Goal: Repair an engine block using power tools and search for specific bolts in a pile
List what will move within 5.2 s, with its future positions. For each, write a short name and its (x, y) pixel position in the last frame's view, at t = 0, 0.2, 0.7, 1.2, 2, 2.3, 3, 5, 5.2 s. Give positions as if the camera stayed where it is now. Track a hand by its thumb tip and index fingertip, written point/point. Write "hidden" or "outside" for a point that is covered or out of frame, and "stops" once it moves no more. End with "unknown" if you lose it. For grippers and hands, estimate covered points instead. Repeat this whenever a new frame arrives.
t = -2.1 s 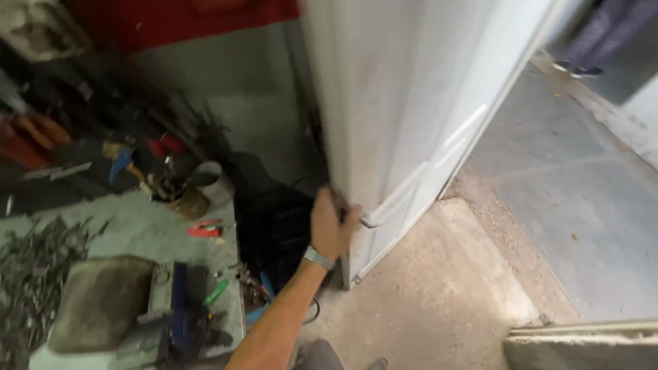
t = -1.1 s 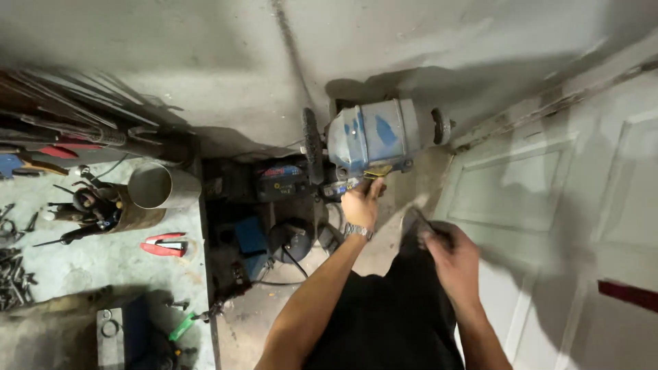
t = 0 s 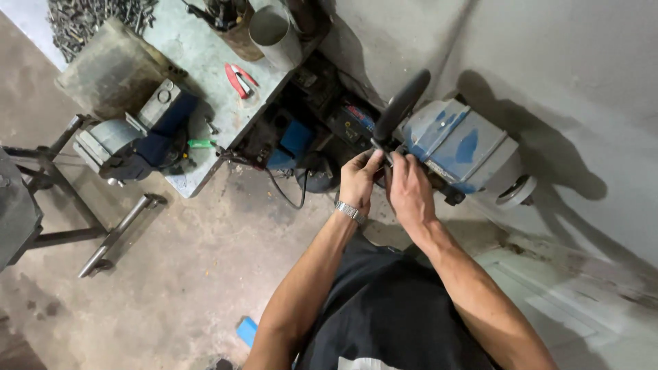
dark steel bolt: (383, 152) (380, 148) (377, 148) (377, 149) (379, 152) (377, 147) (374, 146) (203, 326) (159, 288)
left hand: (383, 151)/(384, 152) (382, 144)/(384, 145) (379, 146)/(379, 149) (379, 149)/(378, 151) (379, 150)/(377, 152) (378, 147)/(375, 148) (374, 146)/(368, 147) (201, 322)/(211, 325) (155, 285)/(162, 285)
right hand: (390, 166)/(394, 153) (387, 158)/(388, 156) (384, 155)/(383, 160) (381, 164)/(388, 156) (382, 154)/(382, 158) (380, 154)/(383, 157) (380, 151)/(377, 160) (200, 228)/(211, 232) (105, 269)/(115, 263)

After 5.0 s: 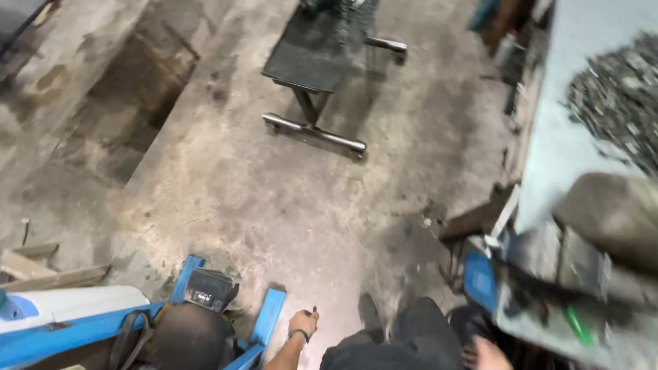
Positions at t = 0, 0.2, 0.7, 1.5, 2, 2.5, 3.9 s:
dark steel bolt: (314, 312) (339, 258) (384, 84) outside outside outside hidden
left hand: (318, 310)/(316, 318) (342, 254)/(342, 258) (380, 88)/(379, 93) outside (401, 24)/(403, 31) (473, 23)/(471, 30) (458, 9)/(460, 16)
right hand: (454, 315)/(448, 321) (381, 247)/(384, 246) (389, 75)/(389, 77) outside outside outside outside

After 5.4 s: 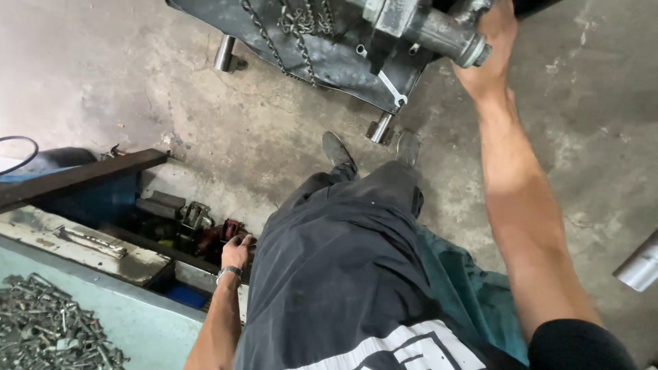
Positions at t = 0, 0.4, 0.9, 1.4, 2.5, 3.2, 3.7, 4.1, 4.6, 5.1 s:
dark steel bolt: hidden hidden (488, 80) (544, 175) outside outside outside hidden hidden hidden
left hand: (258, 235)/(254, 237) (261, 206)/(263, 207) (300, 165)/(301, 167) (401, 172)/(390, 172) outside/(654, 11) outside outside outside outside outside
right hand: (475, 11)/(465, 17) (466, 16)/(476, 4) (478, 91)/(489, 76) (542, 184)/(548, 181) outside outside outside outside outside outside

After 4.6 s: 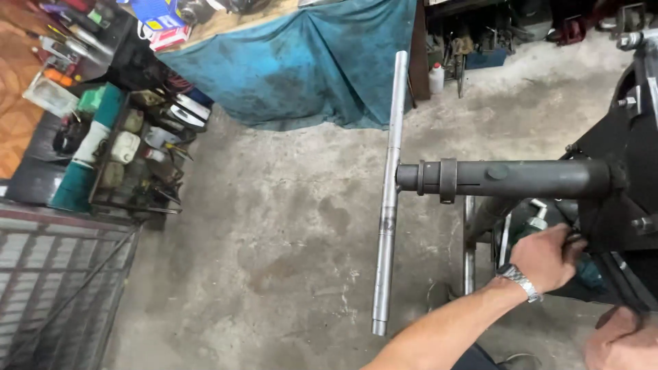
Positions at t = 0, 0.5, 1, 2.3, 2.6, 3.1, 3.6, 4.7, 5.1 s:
black steel engine stand arm: (620, 282) (624, 276) (639, 274) (624, 271) (606, 274) (604, 274) (607, 284) stops
left hand: (580, 240)/(562, 247) (578, 236)/(567, 247) (584, 229)/(572, 256) (571, 235)/(562, 246) (576, 231)/(556, 248) (543, 238)/(549, 238) (571, 229)/(570, 217) (561, 236)/(561, 217) (567, 234)/(559, 212)
right hand: (628, 305)/(617, 341) (639, 308)/(631, 324) (653, 270)/(605, 260) (638, 286)/(638, 309) (615, 294)/(617, 307) (624, 297)/(603, 288) (631, 357)/(605, 339) outside/(612, 359) outside/(611, 362)

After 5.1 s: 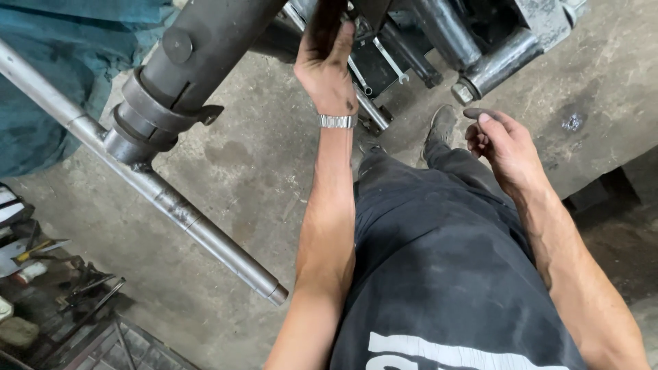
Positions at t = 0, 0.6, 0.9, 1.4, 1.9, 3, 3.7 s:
left hand: (351, 24)/(326, 1) (335, 18)/(358, 43) (344, 20)/(345, 14) (345, 8)/(358, 26) outside (377, 37)/(368, 24) outside/(356, 21)
right hand: (482, 115)/(466, 112) (483, 113)/(467, 110) (481, 114)/(466, 112) (485, 113)/(471, 111) (521, 104)/(511, 116) (528, 122)/(517, 120) (547, 135)/(537, 132)

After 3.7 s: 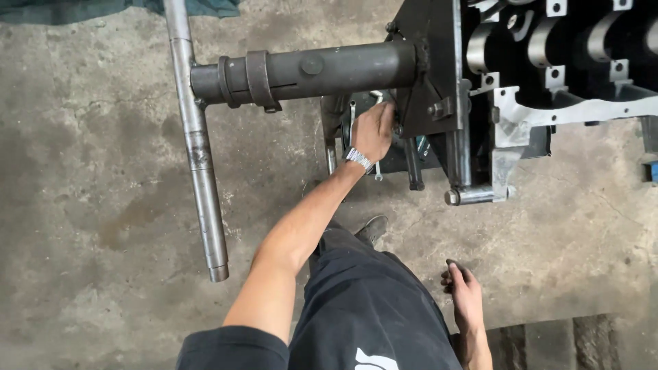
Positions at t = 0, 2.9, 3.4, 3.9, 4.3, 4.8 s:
left hand: (391, 105)/(389, 124) (365, 109)/(370, 127) (89, 214)/(100, 224) (103, 73)/(109, 78) outside outside

